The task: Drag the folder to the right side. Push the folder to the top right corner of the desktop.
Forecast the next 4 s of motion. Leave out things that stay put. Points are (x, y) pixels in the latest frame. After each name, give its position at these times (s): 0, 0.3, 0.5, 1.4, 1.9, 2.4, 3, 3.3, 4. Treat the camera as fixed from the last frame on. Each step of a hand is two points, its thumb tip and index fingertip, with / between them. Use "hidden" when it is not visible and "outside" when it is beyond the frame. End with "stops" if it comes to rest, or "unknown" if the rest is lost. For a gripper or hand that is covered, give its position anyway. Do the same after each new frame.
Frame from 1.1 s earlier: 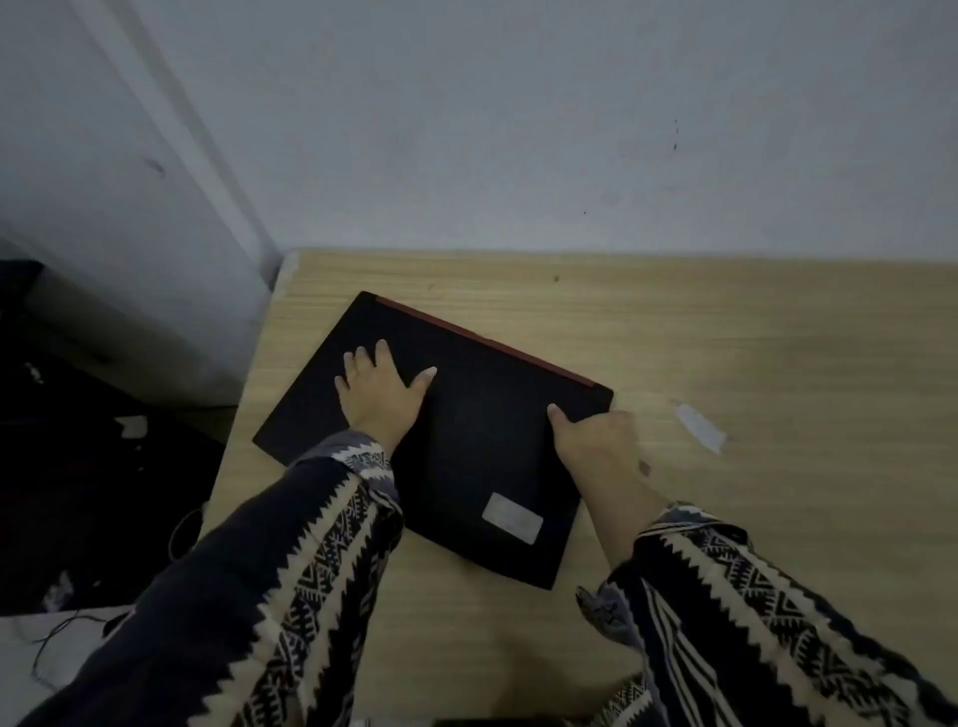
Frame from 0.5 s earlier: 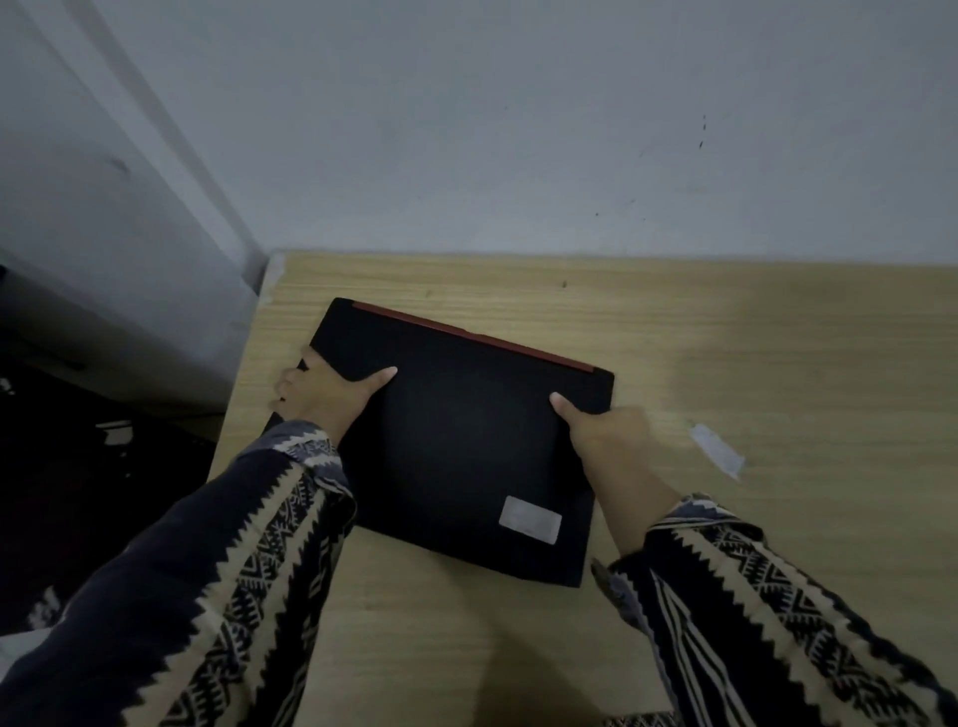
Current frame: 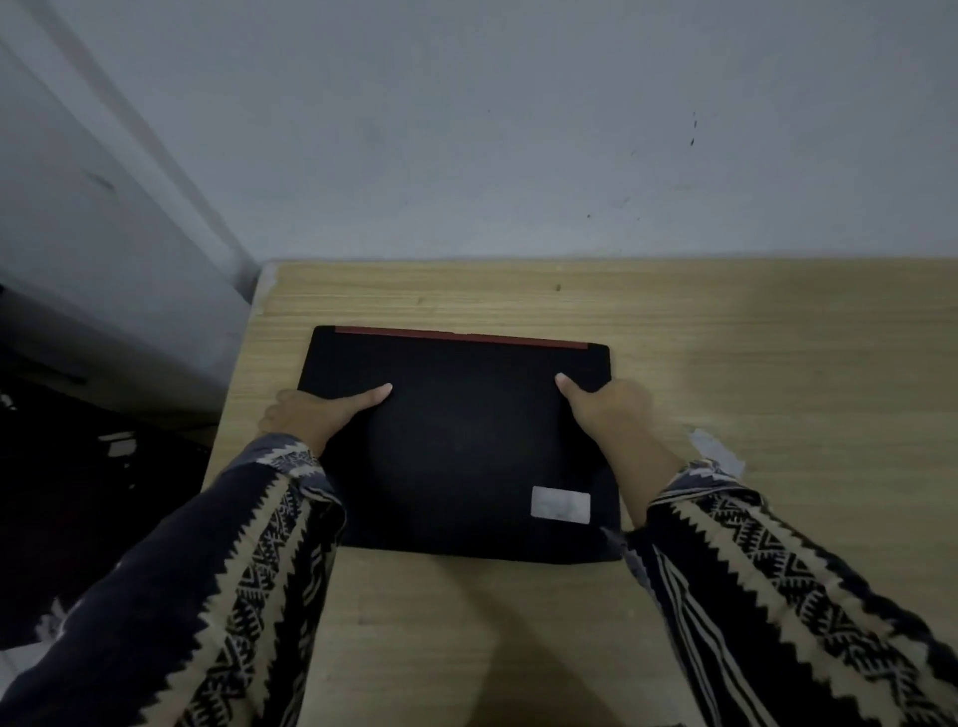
black laptop-like folder with red strip: (455, 438) (483, 448) (525, 452) (863, 373) (931, 354) (944, 346) outside (957, 336) (945, 344)
left hand: (396, 387)/(319, 411) (417, 395)/(319, 425) (460, 398)/(374, 430) (763, 322)/(737, 357) (842, 303)/(824, 333) (873, 293)/(820, 337) (883, 294)/(844, 326) (874, 293)/(842, 320) (871, 297)/(817, 331)
right hand: (562, 370)/(590, 417) (588, 372)/(610, 411) (639, 371)/(657, 405) (948, 307)/outside outside outside outside outside outside

